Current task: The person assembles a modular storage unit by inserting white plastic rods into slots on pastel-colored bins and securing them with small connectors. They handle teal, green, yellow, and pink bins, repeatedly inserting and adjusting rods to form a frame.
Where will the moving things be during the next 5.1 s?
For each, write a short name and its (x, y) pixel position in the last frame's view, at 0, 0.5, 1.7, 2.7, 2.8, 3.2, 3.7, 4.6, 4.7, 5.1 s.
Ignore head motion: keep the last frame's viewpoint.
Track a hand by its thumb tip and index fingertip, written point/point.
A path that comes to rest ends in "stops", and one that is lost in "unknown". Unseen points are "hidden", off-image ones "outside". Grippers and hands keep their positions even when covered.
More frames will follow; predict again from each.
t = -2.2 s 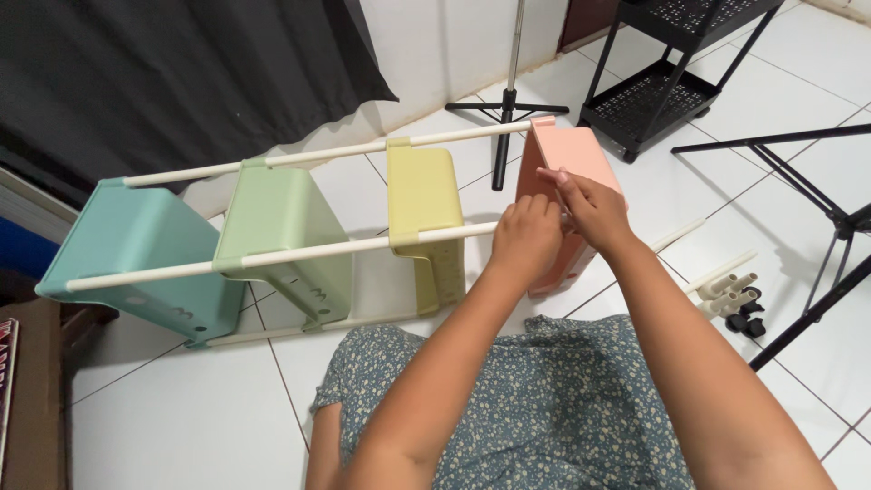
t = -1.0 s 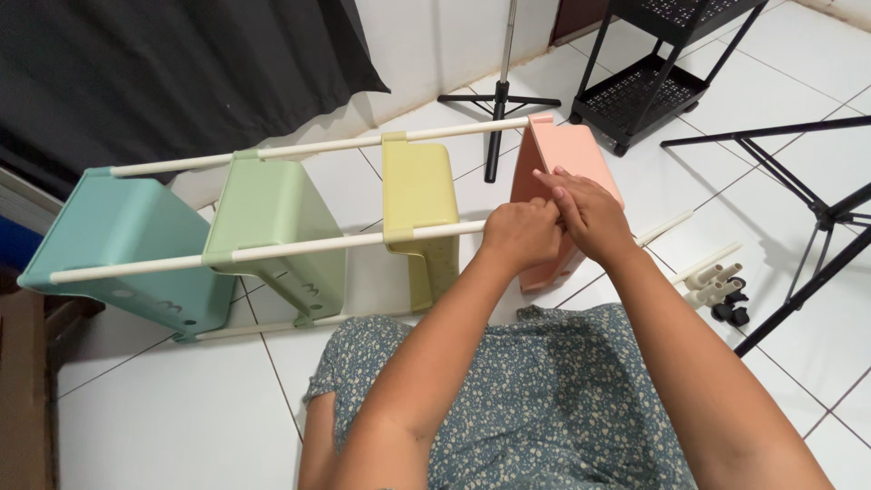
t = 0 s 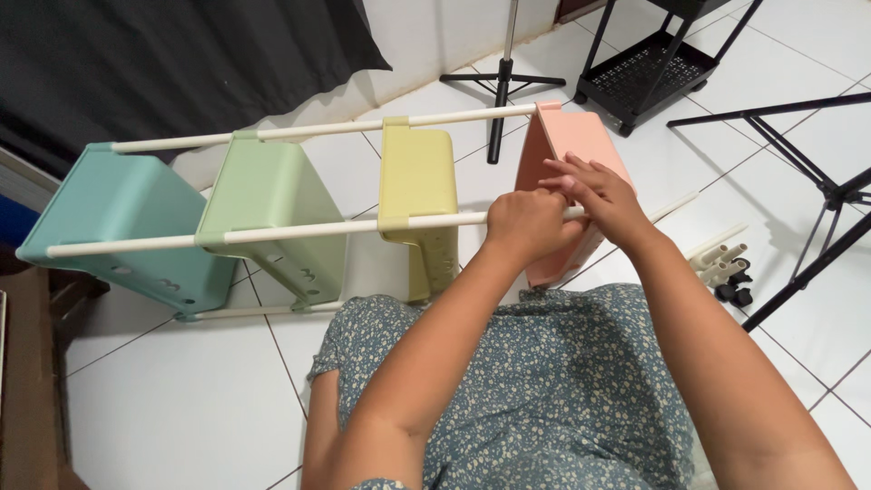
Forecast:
pink plastic bin: (572, 170) (576, 181) (564, 204) (562, 206) (563, 207) (566, 206) (566, 209) stops
rack of teal, green and yellow bins: (269, 218) (278, 221) (283, 213) (281, 217) (284, 216) (285, 213) (285, 213) (288, 208) (288, 209) (288, 216)
white plastic rod: (483, 218) (516, 220) stops
white plastic rod: (471, 114) (471, 114) (485, 110) (489, 119) (490, 121) stops
left hand: (581, 222)/(560, 214) (580, 220)/(556, 195) (469, 135)/(461, 121) (512, 137)/(488, 128) (534, 142)/(517, 129) (547, 134)/(538, 128) (544, 134)/(540, 128) (554, 135)/(543, 132) stops
right hand: (566, 181)/(545, 185) (569, 176)/(550, 162) (536, 119)/(537, 117) (553, 111)/(546, 116) (559, 109)/(553, 118) (560, 110)/(556, 116) (562, 113)/(555, 116) (564, 125)/(557, 122) stops

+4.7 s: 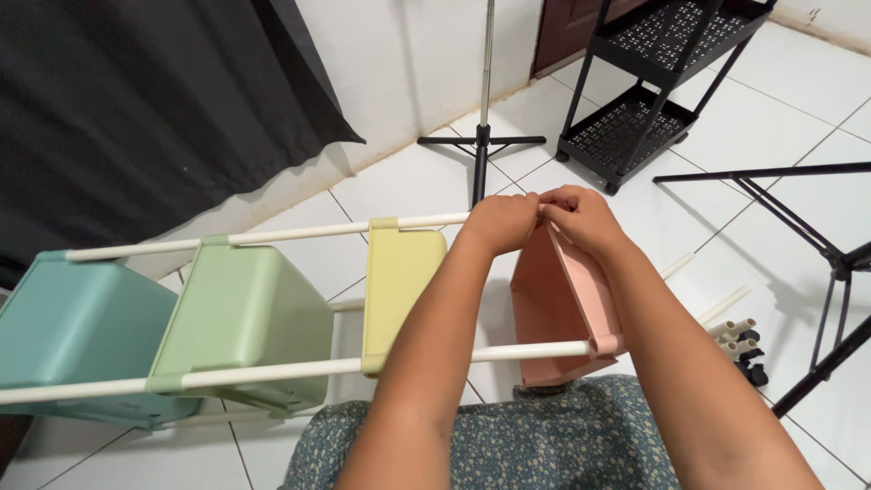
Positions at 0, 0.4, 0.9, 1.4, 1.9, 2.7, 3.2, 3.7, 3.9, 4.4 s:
right hand: (545, 209)/(541, 204) (549, 209)/(539, 206) (550, 209)/(541, 211) (550, 211)/(537, 207) (545, 211)/(539, 202) (548, 210)/(537, 207) (550, 209)/(541, 209) (569, 201)/(554, 200) (561, 209)/(553, 204) (555, 214)/(547, 209)

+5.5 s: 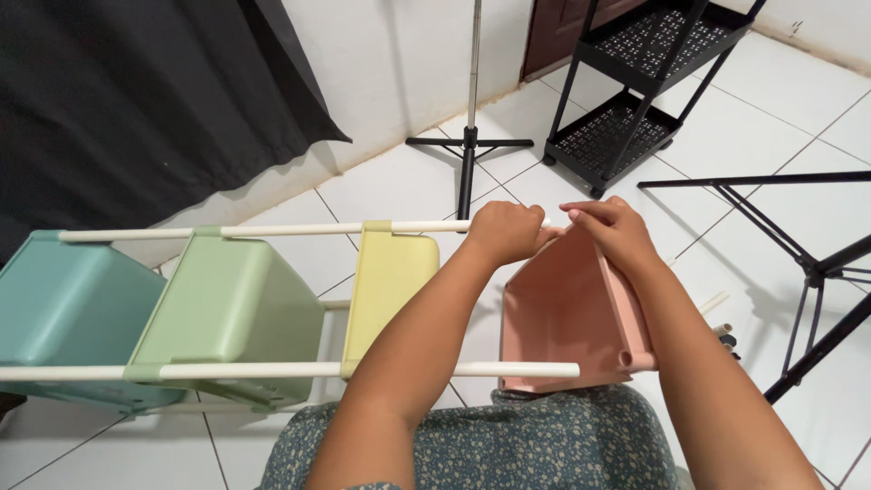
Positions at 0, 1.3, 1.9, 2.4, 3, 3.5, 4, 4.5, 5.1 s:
pink plastic bin: (572, 310) (563, 311) (579, 307) (647, 221) (596, 216) (588, 219) (590, 210) stops
rack of teal, green and yellow bins: (229, 317) (219, 344) (226, 324) stops
white plastic rod: (467, 226) (445, 215) (466, 208) stops
white plastic rod: (661, 271) (661, 271) (661, 271) (661, 271) (661, 271) (661, 271) (689, 279) (681, 302) (691, 322)
white plastic rod: (712, 304) (712, 304) (712, 304) (712, 304) (712, 304) (712, 304) (703, 301) (700, 325) (695, 329)
left hand: (559, 235)/(526, 228) (522, 216)/(498, 199) (599, 239)/(567, 237) (660, 246)/(673, 241) (591, 272)/(602, 268) (568, 270)/(576, 267) (596, 285)/(612, 267) (625, 324)/(638, 320) (629, 339)/(640, 335)
right hand: (574, 214)/(565, 207) (563, 217)/(556, 224) (614, 219)/(608, 205) (741, 227)/(729, 221) (635, 313)/(647, 303) (609, 315)/(617, 297) (625, 320)/(654, 308) (623, 342)/(653, 328) (622, 350)/(658, 340)

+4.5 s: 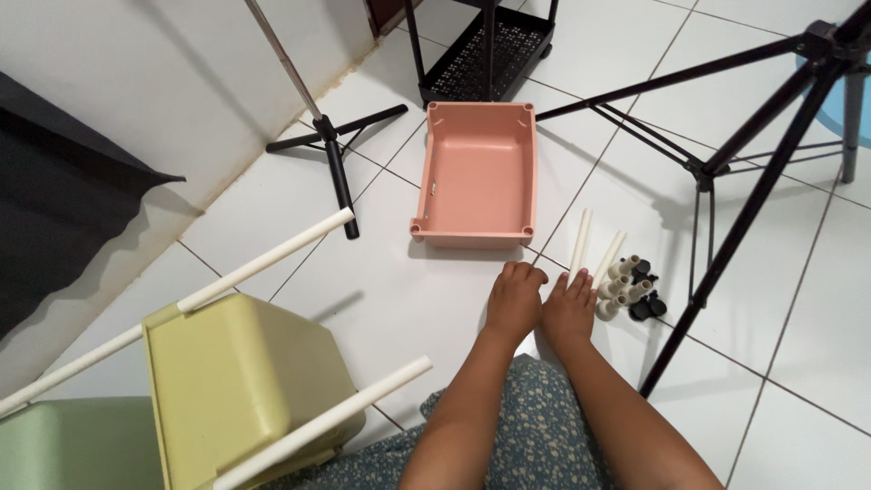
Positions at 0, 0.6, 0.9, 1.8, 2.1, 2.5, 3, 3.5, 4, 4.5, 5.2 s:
rack of teal, green and yellow bins: (84, 440) (84, 440) (84, 440) (84, 440) (84, 440) (84, 440) (108, 432) (144, 397) (142, 392) (131, 399) (123, 407)
white plastic rod: (329, 419) (329, 419) (329, 419) (329, 419) (329, 419) (329, 419) (337, 400) (369, 363) (378, 346) (352, 375) (370, 357)
white plastic rod: (578, 250) (594, 265) stops
left hand: (531, 290)/(543, 282) (537, 306)/(547, 298) (541, 308)/(550, 300) (555, 297)/(554, 274) (502, 318)/(496, 292) (318, 373)/(314, 346) (243, 374)/(210, 358) (246, 343)/(221, 309) (235, 336)/(239, 328) (238, 333)/(239, 328) (241, 336)/(242, 334)
right hand: (544, 297)/(569, 273) (542, 309)/(575, 286) (541, 307)/(575, 282) (562, 313)/(563, 267) (509, 335)/(510, 272) (342, 379)/(321, 330) (284, 432)/(320, 395) (316, 387)/(349, 353) (316, 375)/(362, 348) (275, 417)/(288, 376) (282, 406)/(323, 353)

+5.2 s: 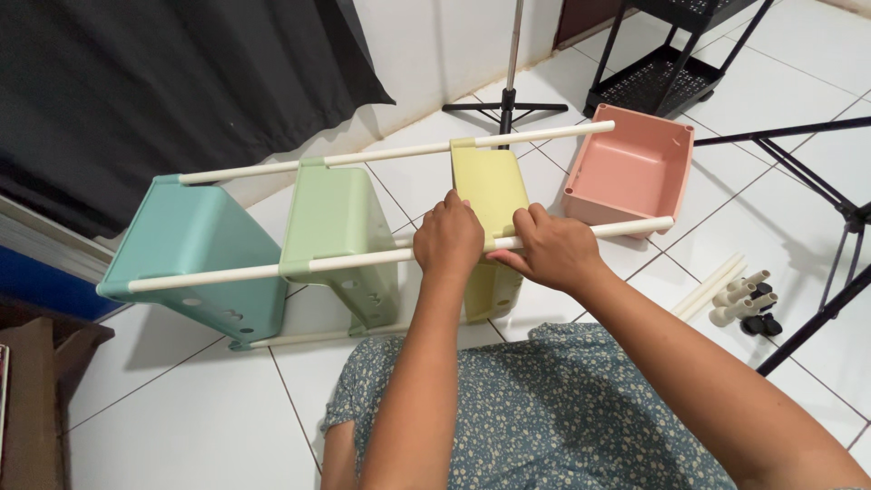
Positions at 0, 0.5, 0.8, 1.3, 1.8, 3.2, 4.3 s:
rack of teal, green and yellow bins: (338, 242) (338, 244) (338, 245) (339, 244) (343, 244) (379, 242) (379, 242)
white plastic rod: (582, 233) (582, 233) (583, 233) (588, 232) (589, 229) (720, 259) (707, 264)
left hand: (465, 204)/(457, 208) (465, 207)/(456, 208) (466, 207)/(453, 208) (466, 206)/(455, 210) (466, 204)/(459, 211) (705, 288)/(716, 275) (689, 291)/(695, 283)
right hand: (490, 257)/(530, 230) (490, 258)/(528, 228) (492, 258)/(517, 232) (494, 258)/(521, 240) (504, 251)/(533, 236) (690, 290)/(680, 272) (675, 304)/(669, 297)

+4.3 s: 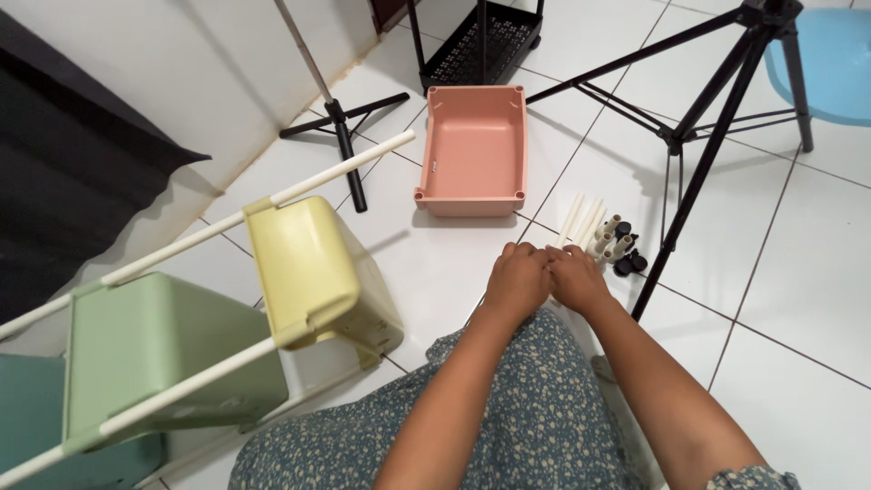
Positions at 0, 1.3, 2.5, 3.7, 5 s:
rack of teal, green and yellow bins: (163, 361) (124, 414) (116, 400) stops
white plastic rod: (569, 225) (553, 240) stops
white plastic rod: (343, 167) (343, 167) (368, 205) (375, 201) (376, 203)
left hand: (543, 269)/(549, 257) (298, 297)/(276, 285) (277, 220)/(283, 237) stops
right hand: (552, 273)/(547, 266) (341, 263)/(329, 240) (292, 243)/(329, 223) (291, 232)/(336, 225) (297, 236)/(352, 227)

